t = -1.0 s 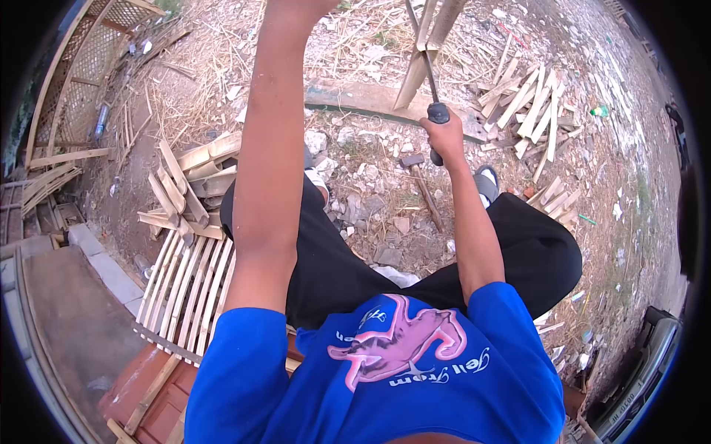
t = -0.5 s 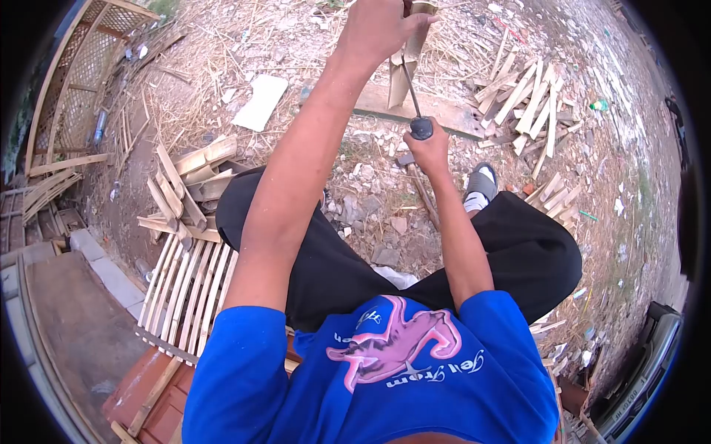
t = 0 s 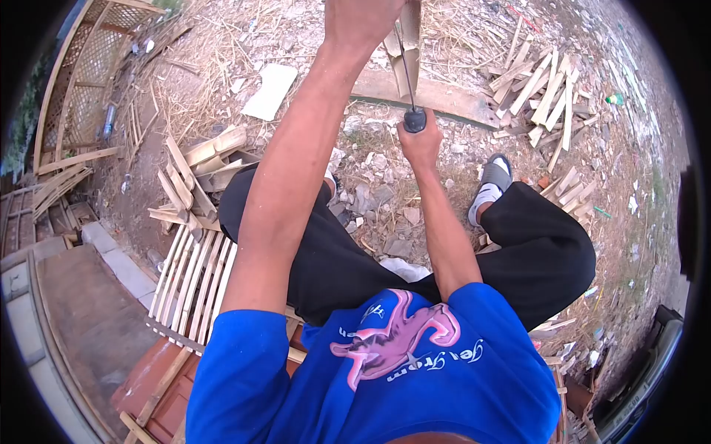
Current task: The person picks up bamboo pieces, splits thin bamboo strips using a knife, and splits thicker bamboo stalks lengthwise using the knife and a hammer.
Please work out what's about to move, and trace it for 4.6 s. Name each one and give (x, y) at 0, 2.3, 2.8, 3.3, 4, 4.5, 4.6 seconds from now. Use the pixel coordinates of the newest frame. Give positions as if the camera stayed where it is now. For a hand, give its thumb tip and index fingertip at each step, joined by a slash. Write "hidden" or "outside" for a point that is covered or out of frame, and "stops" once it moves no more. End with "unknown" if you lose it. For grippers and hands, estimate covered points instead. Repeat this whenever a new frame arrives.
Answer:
machete with black handle: (411, 94) hidden hidden (424, 97) (419, 105) (420, 113) (418, 116)
pale bamboo slat: (404, 47) hidden hidden (408, 63) (396, 49) (390, 43) (386, 43)

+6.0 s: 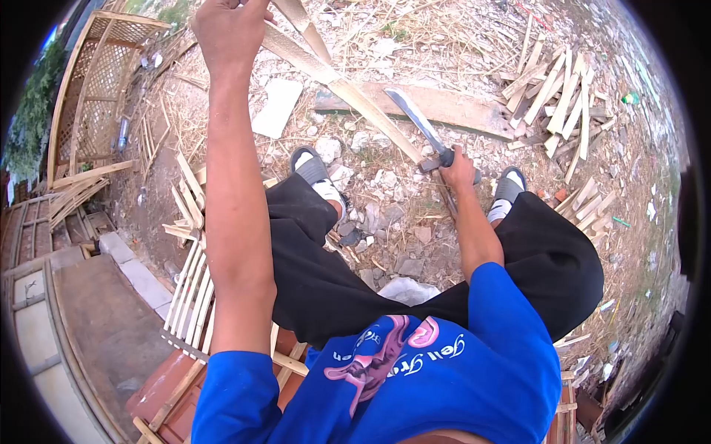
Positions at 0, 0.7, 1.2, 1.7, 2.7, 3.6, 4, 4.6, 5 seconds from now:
pale bamboo slat: (333, 80) (331, 113) (506, 99) (563, 92) stops
brown bamboo section: hidden hidden hidden hidden (237, 202) (110, 233) (127, 70) outside (508, 44)
left hand: outside outside outside outside (213, 231)/(202, 224) (70, 222)/(68, 218) (23, 180)/(19, 187) (199, 9)/(193, 9) outside
right hand: (441, 161)/(455, 147) (329, 188)/(336, 162) (495, 99)/(506, 103) (594, 121)/(600, 107) (550, 139)/(547, 118) (533, 139)/(531, 115) (503, 80)/(507, 66) (634, 53)/(625, 51) (557, 18)/(566, 23)

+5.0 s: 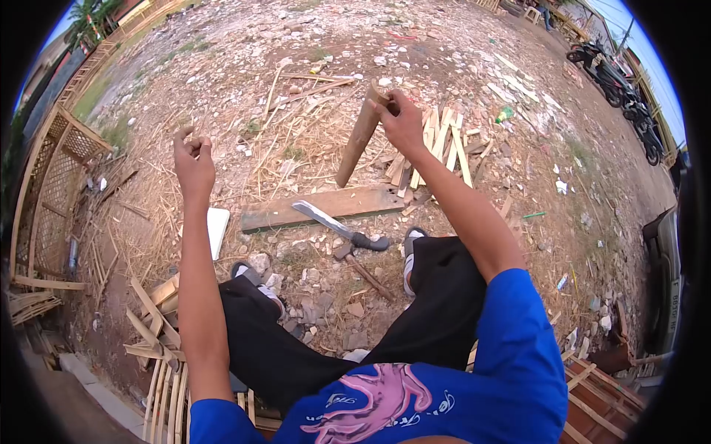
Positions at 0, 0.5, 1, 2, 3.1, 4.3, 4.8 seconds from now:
machete with black handle: (340, 229) (340, 229) (340, 229) (338, 228) (362, 125) (315, 161) (313, 167)
brown bamboo section: (361, 135) (324, 169) (303, 167) (285, 160) (288, 167) (295, 175) (295, 177)
left hand: (207, 138)/(194, 127) (290, 164)/(291, 129) (280, 155)/(274, 146) (266, 146)/(256, 140) (278, 146)/(270, 138) (288, 157)/(285, 148) (291, 166)/(286, 156)
right hand: (374, 103)/(383, 101) (313, 165)/(314, 157) (335, 181)/(334, 169) (369, 250)/(370, 237) (358, 215)/(367, 204) (320, 228)/(325, 213) (316, 231)/(324, 218)

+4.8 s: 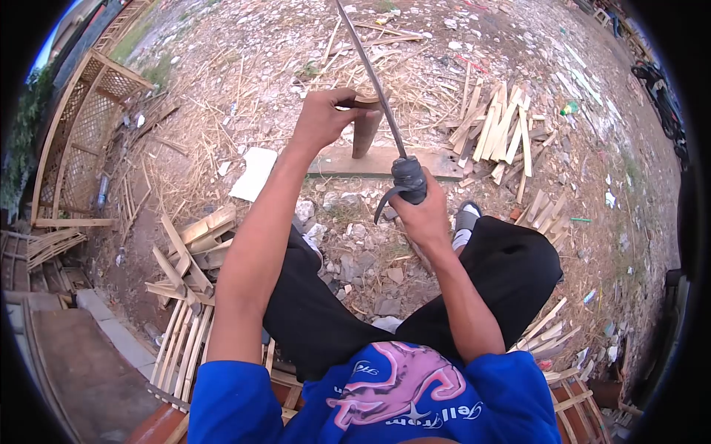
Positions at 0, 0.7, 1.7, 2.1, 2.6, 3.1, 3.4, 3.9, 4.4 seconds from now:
machete with black handle: (391, 120) (392, 121) (391, 120) (397, 123) (404, 112) (380, 127) (408, 108) (393, 121) (404, 127)
brown bamboo section: (366, 127) (366, 127) (366, 127) (376, 127) (375, 104) (368, 128) (376, 98) (376, 128) (380, 120)
left hand: (370, 114)/(364, 102) (372, 114)/(363, 104) (373, 111)/(369, 100) (381, 131)/(371, 106) (384, 99)/(378, 87) (375, 125)/(368, 115) (389, 97)/(381, 86) (383, 134)/(376, 119) (358, 154)/(343, 102)

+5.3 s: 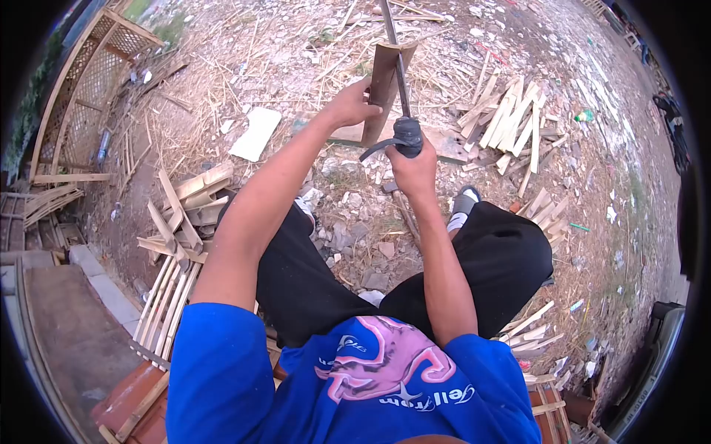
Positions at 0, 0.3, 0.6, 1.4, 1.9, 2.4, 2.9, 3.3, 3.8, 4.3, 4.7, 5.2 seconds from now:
machete with black handle: (402, 91) (439, 77) (422, 95) (432, 80) (437, 87) (415, 99) (415, 99) (417, 99) (460, 80) (435, 81) (430, 105) (422, 93)
brown bamboo section: (382, 92) (403, 56) (405, 86) (400, 56) (412, 83) (403, 105) (403, 107) (404, 97) (428, 59) (419, 68) (415, 84) (408, 79)
left hand: (382, 111)/(379, 85) (387, 72)/(392, 43) (353, 113)/(353, 75) (403, 56)/(401, 34) (359, 47)/(366, 38) (359, 48)/(355, 38) (356, 44)/(356, 49) (384, 87)/(384, 64) (366, 70)/(360, 52) (361, 84)/(361, 64) (366, 84)/(366, 66) (385, 70)/(370, 41)
right hand: (389, 146)/(396, 135) (404, 134)/(419, 118) (404, 142)/(411, 132) (409, 139)/(421, 126) (415, 143)/(421, 135) (402, 148)/(410, 145) (402, 149)/(410, 145) (404, 148)/(414, 142) (422, 127)/(430, 120) (417, 126)/(425, 123) (415, 148)/(422, 146) (410, 144)/(419, 141)

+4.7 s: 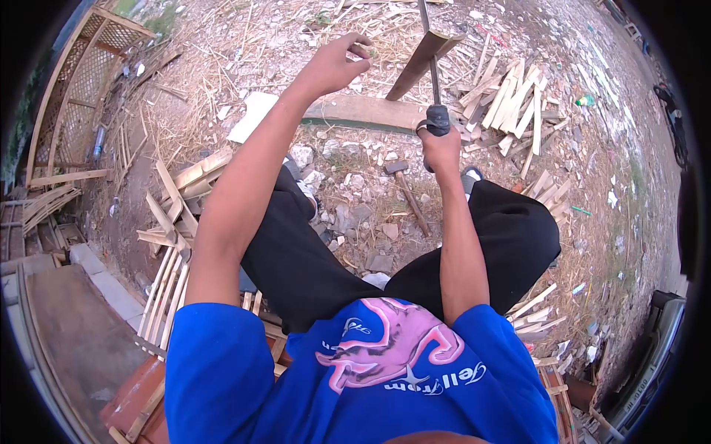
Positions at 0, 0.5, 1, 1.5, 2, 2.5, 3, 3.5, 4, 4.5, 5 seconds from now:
machete with black handle: (434, 84) (426, 73) (402, 86) (399, 89) (410, 89) (420, 87) (413, 88) (413, 72) (433, 80) (401, 54) (412, 95)
brown bamboo section: (419, 63) (412, 59) (394, 65) (391, 67) (391, 73) (392, 76) (394, 71) (392, 51) (414, 65) (380, 39) (414, 52)
left hand: (371, 62)/(369, 45) (391, 48)/(375, 19) (400, 26)/(393, 19) (386, 22)/(384, 21) (410, 35)/(394, 29) (404, 41)/(392, 35) (411, 28)/(395, 26) (384, 6)/outside outside outside outside
right hand: (420, 128)/(427, 125) (415, 124)/(424, 120) (401, 131)/(408, 120) (396, 128)/(411, 115) (410, 135)/(412, 123) (441, 136)/(438, 129) (413, 127)/(418, 114) (413, 119)/(421, 104) (426, 124)/(431, 119) (399, 95)/(407, 83) (408, 136)/(413, 127)

